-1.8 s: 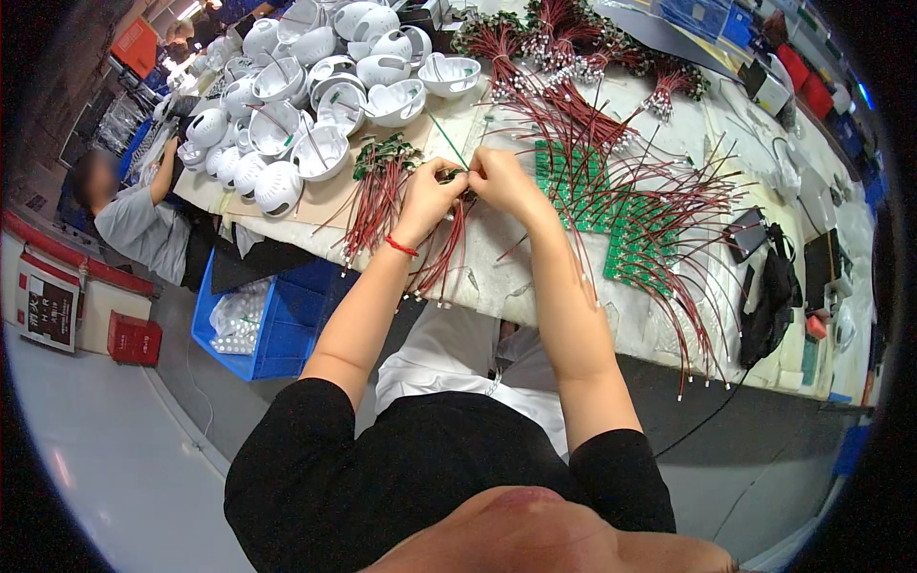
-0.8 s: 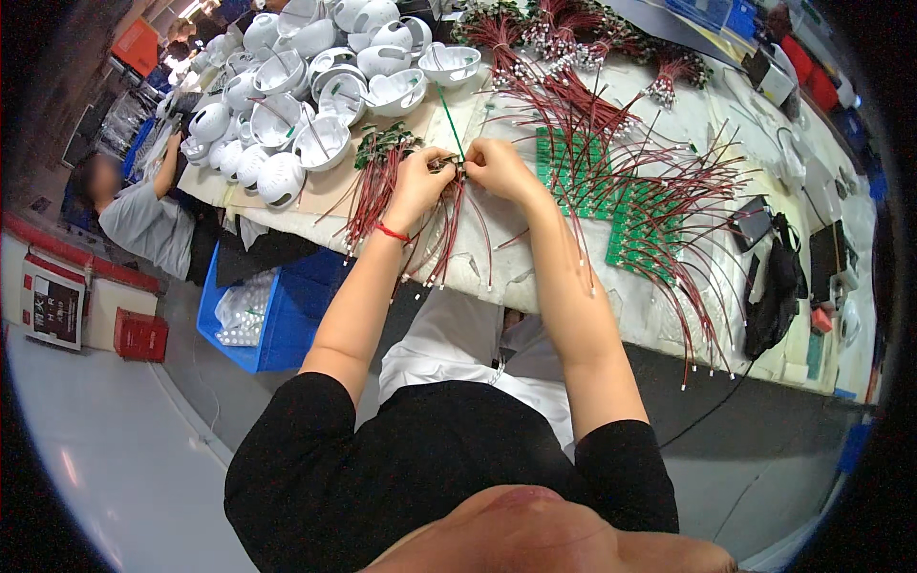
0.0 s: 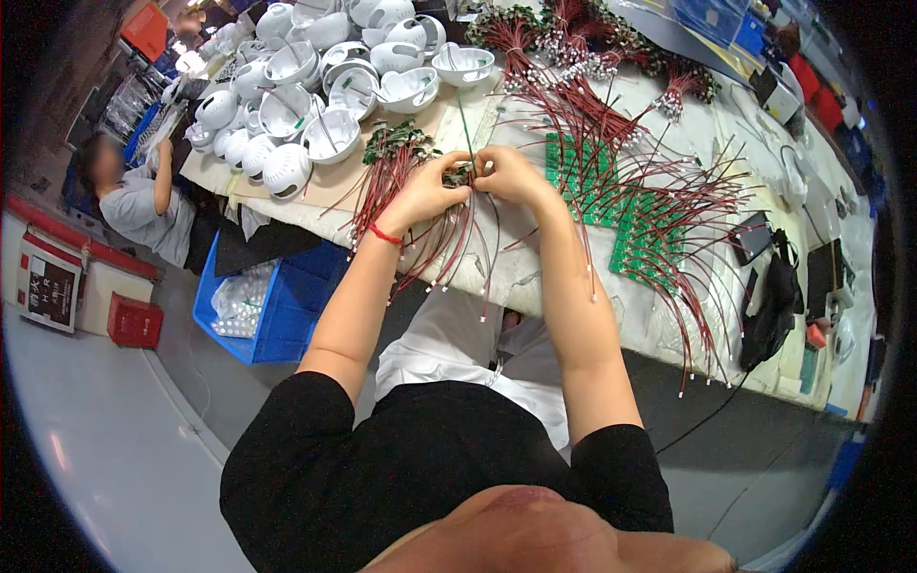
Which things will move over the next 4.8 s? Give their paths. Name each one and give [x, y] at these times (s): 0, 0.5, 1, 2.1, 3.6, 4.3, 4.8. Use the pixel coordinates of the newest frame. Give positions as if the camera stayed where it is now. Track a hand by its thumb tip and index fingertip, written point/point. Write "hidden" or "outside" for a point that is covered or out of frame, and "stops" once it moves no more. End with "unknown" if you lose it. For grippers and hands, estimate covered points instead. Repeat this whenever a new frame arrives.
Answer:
thin green circuit board edge strip: [467, 135] [507, 122] [508, 114] [437, 167] [471, 142] [465, 136] hidden
bunch of small circuit boards with red wires: [453, 222] [459, 221] [405, 174] hidden hidden hidden hidden
left hand: [465, 190]/[470, 160] [472, 179]/[472, 159] [421, 125]/[426, 112] [412, 186]/[415, 174] [431, 195]/[423, 180] [416, 196]/[414, 183] [383, 198]/[386, 191]
right hand: [481, 182]/[484, 174] [479, 160]/[483, 159] [467, 146]/[468, 144] [438, 212]/[447, 215] [434, 179]/[435, 181] [436, 181]/[440, 180] [417, 195]/[410, 186]

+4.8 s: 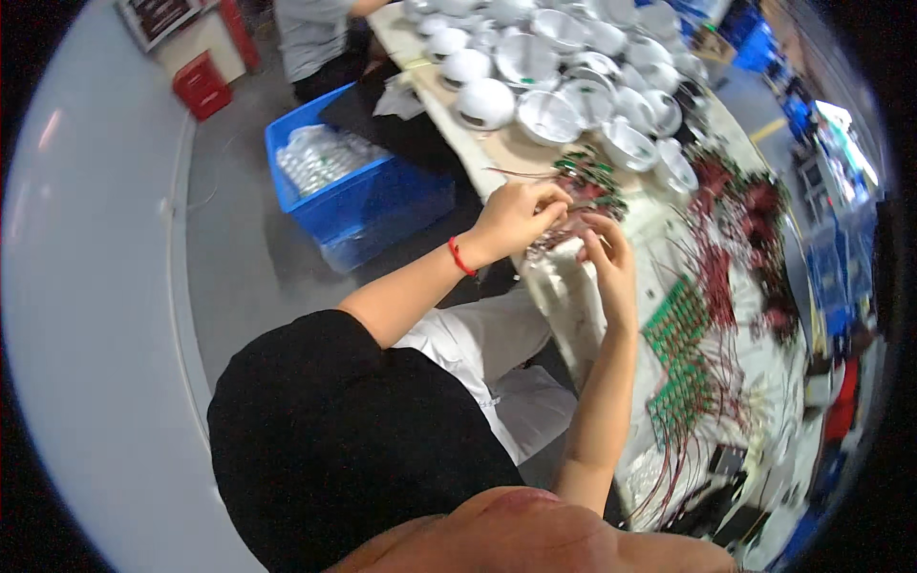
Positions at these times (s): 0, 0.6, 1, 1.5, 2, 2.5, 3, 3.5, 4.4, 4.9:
green circuit board panel with red wires: [676, 324] [676, 324] [676, 324] [676, 324] [676, 324] [682, 334] [679, 322] [678, 322] [679, 312] [659, 299]
left hand: [560, 209]/[562, 204] [324, 152]/[324, 154] [327, 158]/[325, 165] [396, 155]/[402, 150] [611, 286]/[625, 290] [693, 290]/[696, 296] [691, 279]/[696, 285] [694, 258]/[697, 262] [677, 264]/[677, 266] [685, 264]/[676, 274]
right hand: [586, 232]/[583, 219] [564, 248]/[562, 241] [564, 247]/[562, 240] [578, 255]/[574, 248] [622, 345]/[623, 339] [643, 383]/[675, 371] [659, 335]/[704, 323] [682, 308]/[684, 315] [708, 309]/[695, 306] [666, 297]/[670, 288]

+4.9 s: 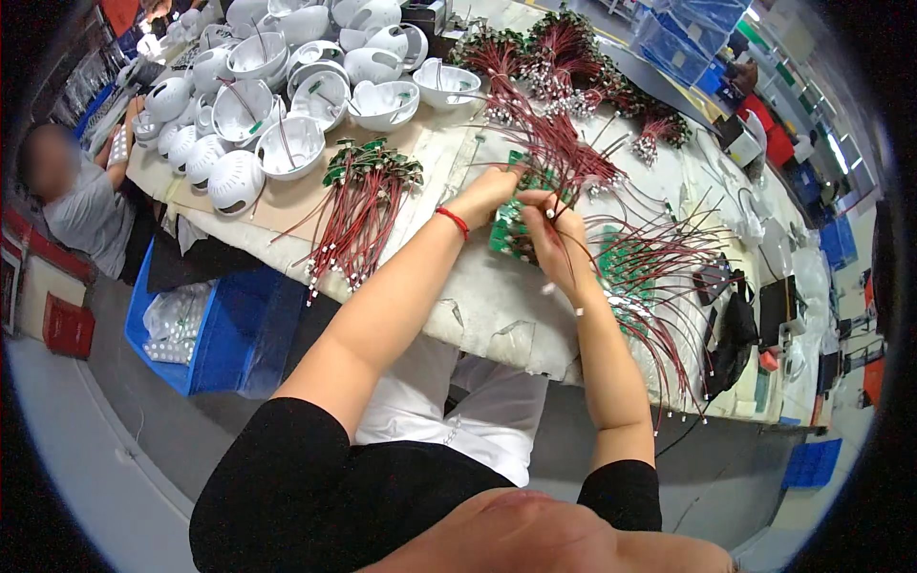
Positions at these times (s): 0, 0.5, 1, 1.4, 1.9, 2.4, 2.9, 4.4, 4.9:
green circuit board panel with red wires: [527, 212] [504, 146] [506, 160] [555, 171] [544, 171] [536, 186] [527, 191] [533, 194] [531, 198]
left hand: [526, 162]/[527, 177] [448, 114]/[468, 109] [460, 117]/[473, 118] [532, 125]/[541, 134] [520, 134]/[521, 128] [524, 131]/[532, 132] [513, 138]/[508, 135] [524, 139]/[517, 123] [524, 147]/[522, 128]
right hand: [526, 215]/[523, 202] [553, 220]/[547, 187] [607, 224]/[609, 225] [593, 176]/[595, 151] [578, 142]/[563, 136] [580, 146]/[570, 140] [569, 147]/[572, 147] [568, 151]/[568, 151] [571, 150]/[575, 151]

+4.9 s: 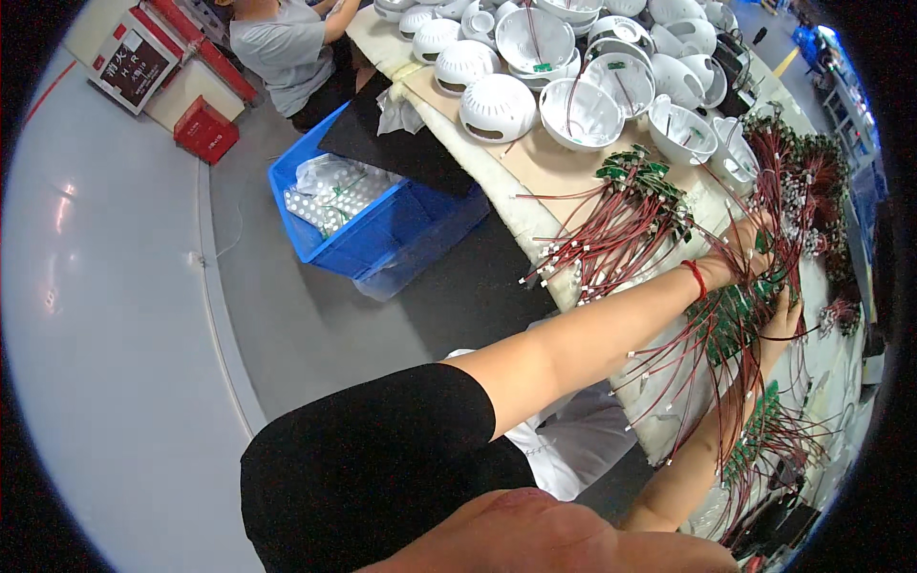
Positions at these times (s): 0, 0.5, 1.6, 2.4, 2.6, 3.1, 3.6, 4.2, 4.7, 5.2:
green circuit board panel with red wires: [736, 307] [737, 308] [724, 311] [734, 319] stops
left hand: [763, 263]/[770, 244] [768, 262]/[774, 238] [761, 271]/[767, 263] [770, 270]/[768, 254] [779, 280]/[774, 250] [784, 281]/[785, 263] [781, 275]/[780, 266] [781, 272]/[778, 264] [782, 274]/[779, 267] [783, 275]/[781, 273]

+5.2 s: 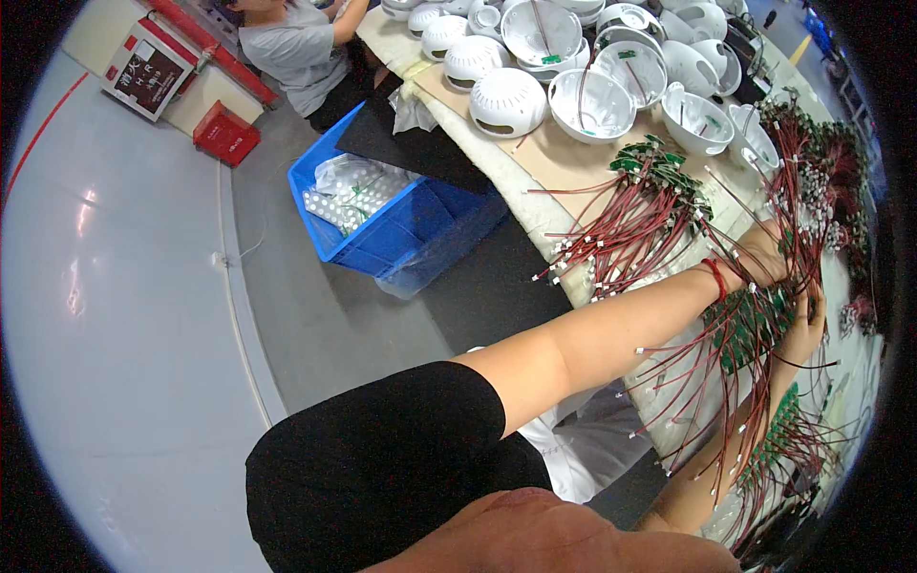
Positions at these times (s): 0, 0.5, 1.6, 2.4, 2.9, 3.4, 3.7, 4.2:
left hand: [803, 267]/[801, 266] [797, 268]/[800, 268] [799, 270]/[798, 272] [802, 268]/[797, 269] [799, 270]/[794, 267] [802, 272]/[799, 266] [798, 270]/[797, 262] [790, 264]/[793, 243]

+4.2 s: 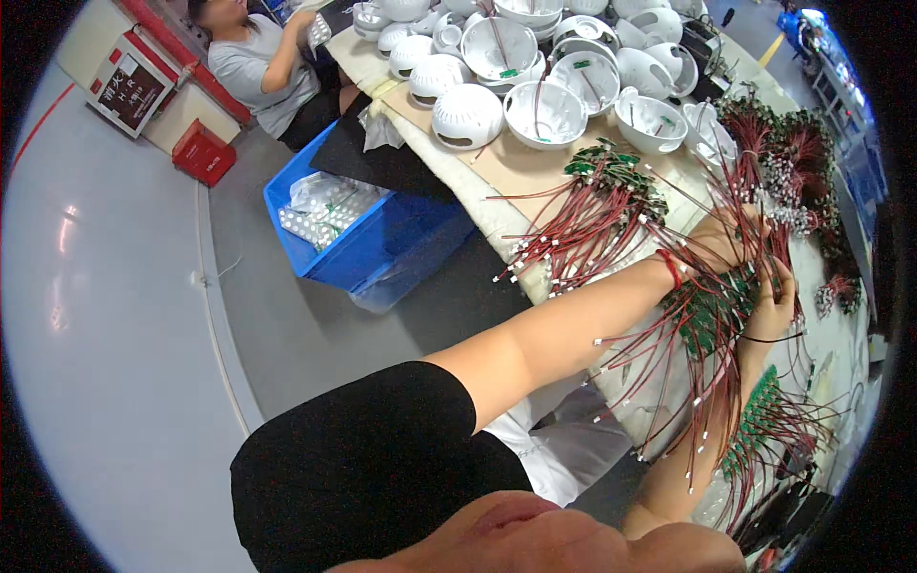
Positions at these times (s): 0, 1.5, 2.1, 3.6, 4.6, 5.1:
green circuit board panel with red wires: [716, 305] [744, 283] stops
left hand: [754, 251]/[757, 230] [765, 244]/[754, 226] [751, 258]/[755, 239] [755, 260]/[750, 256] [749, 255]/[744, 248] [746, 274]/[751, 264]
right hand: [765, 267]/[772, 259] [777, 266]/[786, 266] [761, 270]/[793, 256] [764, 287]/[772, 269] [752, 271]/[759, 261] [747, 283]/[747, 267]

